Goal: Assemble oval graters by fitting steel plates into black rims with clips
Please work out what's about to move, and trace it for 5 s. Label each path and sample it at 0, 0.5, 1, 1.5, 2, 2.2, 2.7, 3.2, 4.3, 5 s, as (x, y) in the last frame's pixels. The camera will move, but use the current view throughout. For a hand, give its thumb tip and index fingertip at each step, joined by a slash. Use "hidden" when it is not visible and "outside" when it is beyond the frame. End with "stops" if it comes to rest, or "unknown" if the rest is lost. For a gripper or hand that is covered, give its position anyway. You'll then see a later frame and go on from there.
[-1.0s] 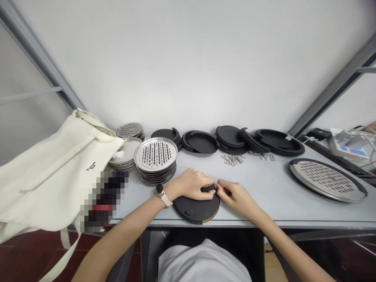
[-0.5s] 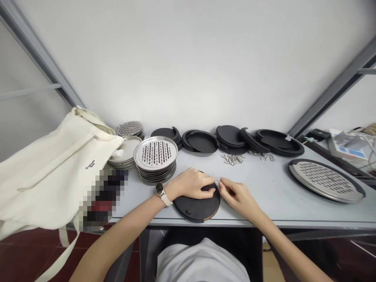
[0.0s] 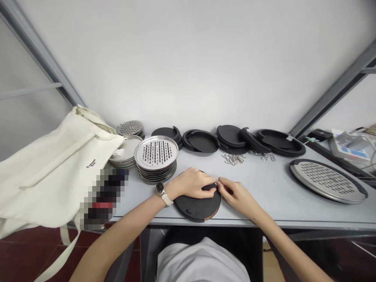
left hand: (214, 190)/(207, 187) (214, 190)/(208, 187) (214, 190)/(208, 186) (214, 190)/(208, 187) (214, 190)/(206, 187) (214, 190)/(207, 187) (214, 190)/(208, 187) (214, 190)/(207, 187) (213, 190)/(205, 186) (214, 190)/(213, 183)
right hand: (218, 184)/(226, 194) (217, 184)/(223, 191) (218, 183)/(224, 193) (218, 184)/(225, 195) (218, 186)/(223, 192) (218, 185)/(224, 193) (217, 183)/(224, 194) (218, 184)/(224, 194) (217, 183)/(220, 193) (218, 183)/(218, 194)

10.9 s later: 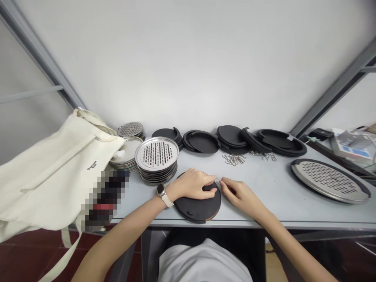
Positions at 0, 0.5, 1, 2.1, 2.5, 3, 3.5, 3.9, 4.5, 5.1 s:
left hand: (215, 189)/(207, 187) (215, 190)/(214, 182) (215, 191)/(214, 185) (215, 191)/(216, 186) (215, 191)/(217, 186) (214, 190)/(216, 187) (215, 189)/(217, 181) (215, 189)/(216, 182) (215, 189)/(219, 183) (215, 189)/(218, 184)
right hand: (220, 184)/(228, 194) (220, 187)/(225, 197) (220, 188)/(225, 197) (219, 189)/(228, 199) (219, 189)/(229, 200) (219, 189)/(226, 201) (219, 186)/(222, 196) (220, 188)/(222, 197) (220, 187)/(227, 197) (220, 187)/(228, 198)

